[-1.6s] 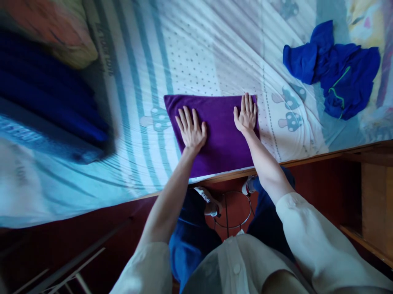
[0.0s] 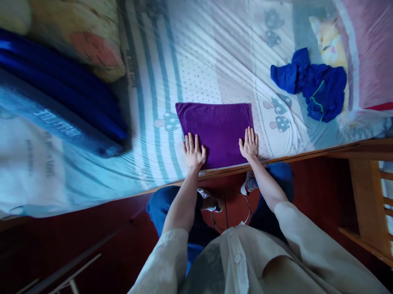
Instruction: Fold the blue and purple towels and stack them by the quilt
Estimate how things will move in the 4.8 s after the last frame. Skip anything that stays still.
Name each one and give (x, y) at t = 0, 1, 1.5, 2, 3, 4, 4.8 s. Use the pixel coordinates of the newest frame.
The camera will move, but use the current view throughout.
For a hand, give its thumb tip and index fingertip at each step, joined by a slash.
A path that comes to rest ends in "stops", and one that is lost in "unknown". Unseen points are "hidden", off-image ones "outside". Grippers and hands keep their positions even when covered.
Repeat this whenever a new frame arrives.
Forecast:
purple towel: (219, 134) (222, 139) (223, 142) (224, 149) (222, 143) (220, 139) (220, 140)
left hand: (203, 146)/(196, 134) (192, 168)/(191, 167) (195, 168)/(194, 170) unknown
right hand: (240, 139)/(246, 128) (257, 156)/(258, 151) (256, 157)/(255, 158) (256, 163)/(258, 166) (255, 154)/(255, 152) (252, 148)/(252, 148) (251, 147)/(252, 146)

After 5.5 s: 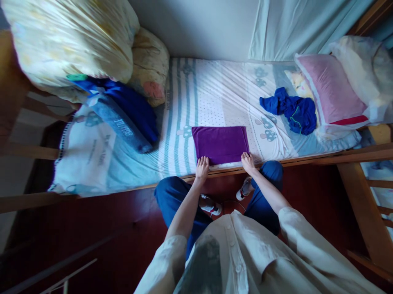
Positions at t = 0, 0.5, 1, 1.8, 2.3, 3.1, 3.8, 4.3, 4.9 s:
purple towel: (221, 145) (222, 147) (222, 152) (221, 150) (221, 149) (221, 150) (221, 150) (221, 149) (221, 154)
left hand: (207, 165)/(208, 157) (204, 169)/(208, 161) (202, 174)/(209, 167) (199, 163)/(198, 162) (198, 161)/(199, 163) (199, 161)/(198, 164) (204, 164)/(199, 156) (206, 165)/(208, 157) (202, 171)/(208, 165)
right hand: (244, 160)/(240, 154) (245, 162)/(241, 159) (246, 166)/(244, 166) (247, 156)/(247, 155) (246, 156)/(248, 158) (244, 154)/(247, 156) (246, 156)/(246, 151) (244, 161)/(241, 153) (246, 163)/(241, 159)

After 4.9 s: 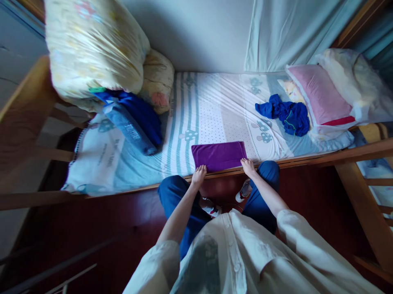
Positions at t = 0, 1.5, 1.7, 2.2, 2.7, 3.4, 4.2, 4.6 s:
right hand: (243, 163)/(239, 160) (241, 154)/(243, 154) (240, 153)/(244, 154) (240, 153)/(244, 154) (241, 153)/(244, 152) (237, 159)/(233, 153) (240, 163)/(235, 160) (241, 159)/(240, 156)

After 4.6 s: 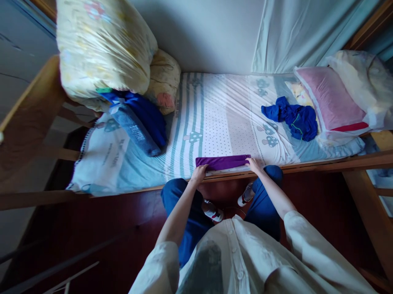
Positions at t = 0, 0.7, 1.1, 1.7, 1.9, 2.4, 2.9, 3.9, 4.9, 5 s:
purple towel: (223, 163) (224, 161) (224, 160) (223, 161) (223, 160) (226, 156) (222, 142) (133, 126) (135, 132) (133, 131)
left hand: (205, 171)/(209, 165) (200, 160)/(199, 161) (200, 160)/(199, 161) (213, 171)/(214, 172) (212, 165)/(213, 166) (205, 151)/(204, 151) (217, 139)/(214, 133) (146, 148)/(138, 145) (153, 148)/(141, 145) (152, 149)/(131, 148)
right hand: (245, 163)/(244, 160) (244, 156)/(248, 156) (243, 155)/(248, 155) (245, 155)/(249, 151) (246, 155)/(249, 152) (244, 154)/(245, 147) (213, 146)/(213, 138) unknown

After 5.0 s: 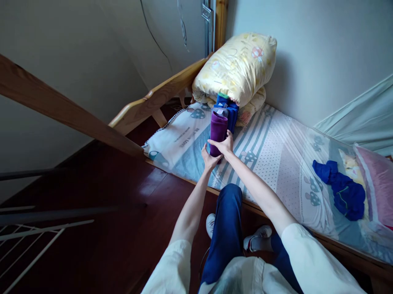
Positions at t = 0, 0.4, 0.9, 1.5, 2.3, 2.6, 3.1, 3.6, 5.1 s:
blue towel with green trim: (348, 198) (348, 198) (348, 198) (348, 198) (348, 198) (340, 206) (315, 228) (336, 279) (229, 238)
left hand: (222, 154)/(207, 144) (227, 174)/(227, 166) (267, 212)/(270, 199) (260, 205)/(266, 197) (255, 204)/(267, 197) (258, 204)/(265, 197) (280, 219)/(284, 205) (282, 279)/(285, 276) unknown
right hand: (209, 139)/(225, 130) (244, 185)/(252, 180) (286, 207)/(287, 205) (338, 215)/(339, 212) (327, 204)/(325, 201) (305, 215)/(301, 215) (290, 254)/(287, 254) outside (315, 263)/(306, 254)

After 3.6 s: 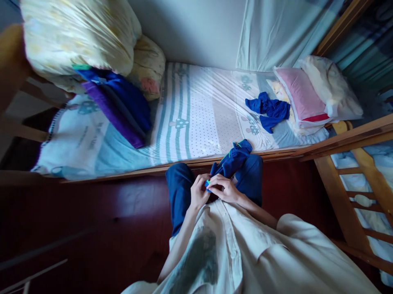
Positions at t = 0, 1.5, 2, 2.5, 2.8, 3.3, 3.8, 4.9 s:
blue towel with green trim: (231, 162) (126, 181) (102, 199) (134, 176) (164, 160) (190, 140) (201, 142) (203, 110)
right hand: (208, 188)/(206, 190) (233, 164)/(231, 163) (230, 203)/(230, 200) (253, 168)/(250, 167) (268, 134)/(267, 132) (281, 115)/(281, 114) (278, 115)/(279, 115) (254, 116)/(248, 115)

